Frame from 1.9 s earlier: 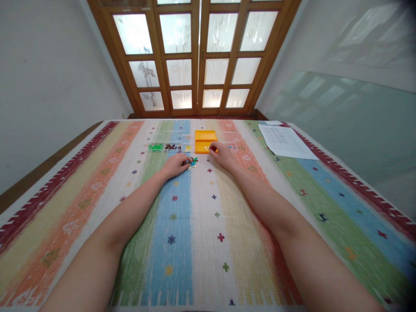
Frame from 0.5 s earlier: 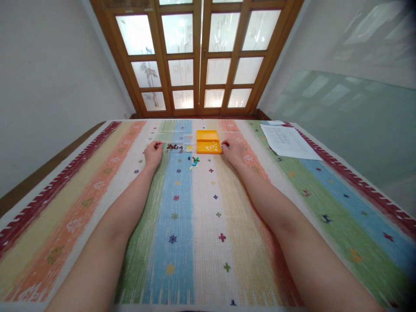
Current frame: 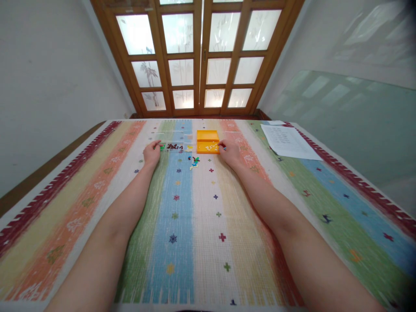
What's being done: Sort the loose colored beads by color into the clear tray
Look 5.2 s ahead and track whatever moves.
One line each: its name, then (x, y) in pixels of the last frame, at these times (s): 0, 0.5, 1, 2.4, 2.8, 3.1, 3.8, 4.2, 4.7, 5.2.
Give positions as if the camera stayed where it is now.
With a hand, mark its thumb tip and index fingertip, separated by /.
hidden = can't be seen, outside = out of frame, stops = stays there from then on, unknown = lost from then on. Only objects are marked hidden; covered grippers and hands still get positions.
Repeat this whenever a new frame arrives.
left hand: (159, 147)/(161, 142) (179, 153)/(184, 152) (191, 164)/(200, 162) (189, 163)/(196, 162) (190, 163)/(198, 161) (190, 163)/(197, 163) (184, 160)/(192, 161) (183, 158)/(189, 158) stops
right hand: (221, 146)/(218, 146) (207, 155)/(203, 156) (207, 155)/(203, 156) (202, 159)/(202, 160) (201, 156)/(203, 159) (203, 155)/(205, 159) (195, 170)/(192, 167) (192, 172)/(191, 170) (192, 170)/(190, 170) (198, 163)/(196, 165)

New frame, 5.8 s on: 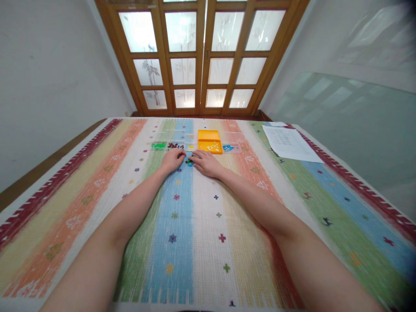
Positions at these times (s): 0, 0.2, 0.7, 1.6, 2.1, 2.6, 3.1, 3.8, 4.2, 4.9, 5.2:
blue bead: hidden hidden hidden (207, 152) (229, 144) (229, 146) hidden hidden hidden hidden hidden
dark red bead: hidden hidden hidden (182, 159) (183, 158) (183, 158) (183, 159) (172, 145) hidden hidden hidden
left hand: (184, 157)/(186, 157) (186, 158)/(186, 159) (187, 160)/(187, 161) (181, 163)/(186, 162) (183, 161)/(185, 162) (184, 162)/(185, 162) (183, 163)/(186, 162) (171, 146)/(172, 144) (177, 149)/(180, 143) (187, 161)/(193, 159) (187, 161)/(191, 158)
right hand: (194, 165)/(189, 160) (195, 164)/(190, 159) (196, 162)/(192, 160) (208, 152)/(206, 152) (230, 145)/(229, 145) (229, 145)/(228, 145) (229, 145)/(228, 145) (225, 145)/(223, 145) (224, 144)/(222, 145) (220, 146)/(219, 146) (220, 146)/(218, 147)

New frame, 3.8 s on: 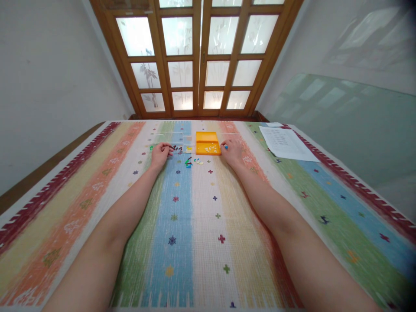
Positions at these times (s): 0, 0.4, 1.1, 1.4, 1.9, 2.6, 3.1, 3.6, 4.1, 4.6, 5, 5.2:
green bead: (187, 163) (187, 163) (186, 160) (185, 159) (185, 159) (182, 154) (157, 144) hidden hidden hidden hidden hidden
left hand: (170, 148)/(171, 146) (176, 151)/(178, 145) (186, 163)/(191, 161) (185, 163)/(189, 160) (183, 162)/(188, 161) (182, 157)/(184, 156) (160, 146)/(160, 145) (159, 149)/(163, 145) (178, 159)/(182, 159) (182, 162)/(184, 163) (176, 154)/(178, 153) (173, 150)/(176, 150)
right hand: (223, 146)/(221, 147) (222, 146)/(220, 147) (219, 147)/(217, 147) (218, 148)/(217, 148) (218, 148)/(216, 149) (217, 149)/(215, 149) (217, 149)/(215, 150) (217, 149)/(215, 150) (215, 150)/(213, 150) (208, 154)/(205, 155) (207, 155)/(205, 157) (205, 157)/(204, 159)

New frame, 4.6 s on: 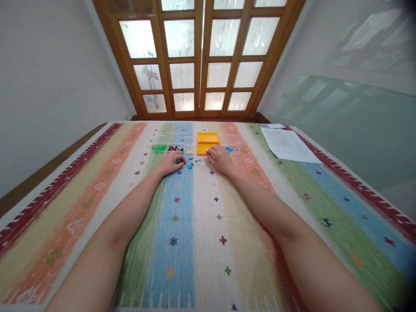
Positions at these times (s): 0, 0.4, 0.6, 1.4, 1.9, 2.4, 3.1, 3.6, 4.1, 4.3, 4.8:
white bead: hidden hidden hidden (198, 162) (203, 156) (213, 148) hidden hidden hidden hidden hidden
green bead: hidden hidden hidden hidden hidden (189, 166) (189, 164) (185, 155) (167, 146) (156, 145) hidden
left hand: (183, 163)/(185, 164) (178, 155)/(179, 154) (175, 151)/(177, 150) (175, 153)/(178, 148) (179, 156)/(183, 152) (182, 158)/(186, 154) (188, 167)/(191, 167) (185, 159)/(187, 158) (172, 149)/(172, 147) (158, 146)/(158, 143) (155, 148)/(154, 143)
right hand: (209, 155)/(206, 156) (208, 156)/(206, 158) (207, 158)/(205, 160) (199, 165)/(199, 166) (204, 158)/(202, 158) (215, 149)/(212, 147) (211, 152)/(207, 152) (209, 154)/(206, 154) (209, 155)/(206, 155) (208, 155)/(205, 156) (204, 159)/(202, 160)

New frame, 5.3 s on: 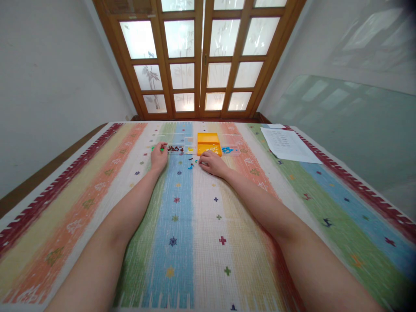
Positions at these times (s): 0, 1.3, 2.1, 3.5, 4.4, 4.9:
white bead: (200, 163) (212, 150) hidden hidden hidden hidden
green bead: hidden hidden hidden hidden (191, 161) (172, 145)
left hand: (166, 149)/(167, 145) (188, 162)/(191, 162) (195, 167)/(200, 167) (191, 166)/(199, 165) (187, 162)/(195, 161) (169, 152)/(176, 145)
right hand: (200, 164)/(199, 165) (213, 151)/(210, 150) (209, 154)/(205, 153) (201, 163)/(199, 166) stops

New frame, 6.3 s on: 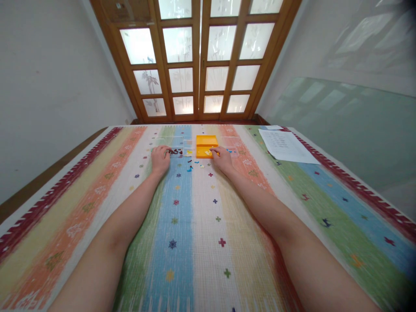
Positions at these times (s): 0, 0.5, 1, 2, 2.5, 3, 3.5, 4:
dark red bead: (190, 166) (190, 166) (190, 166) (190, 166) (184, 159) (173, 151) hidden hidden
left hand: (167, 153)/(172, 150) (166, 154)/(168, 151) (168, 154)/(170, 151) (190, 168)/(193, 168) (186, 162)/(188, 162) (173, 152)/(174, 151) (174, 153)/(175, 149) (181, 160)/(185, 157)
right hand: (213, 151)/(209, 151) (209, 155)/(205, 156) (205, 167)/(200, 167) (209, 154)/(208, 155) (211, 152)/(210, 151) (202, 160)/(200, 160) (196, 170)/(193, 170) (200, 165)/(200, 167)

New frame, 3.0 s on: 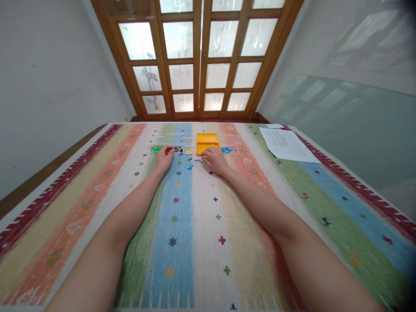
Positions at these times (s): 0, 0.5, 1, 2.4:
blue bead: hidden (195, 166) (200, 161) (226, 144)
left hand: (173, 150)/(174, 149) (174, 151)/(176, 147) (181, 157)/(185, 155) (185, 161)/(189, 160)
right hand: (203, 158)/(200, 158) (196, 168)/(194, 168) (200, 163)/(200, 165) (226, 146)/(223, 144)

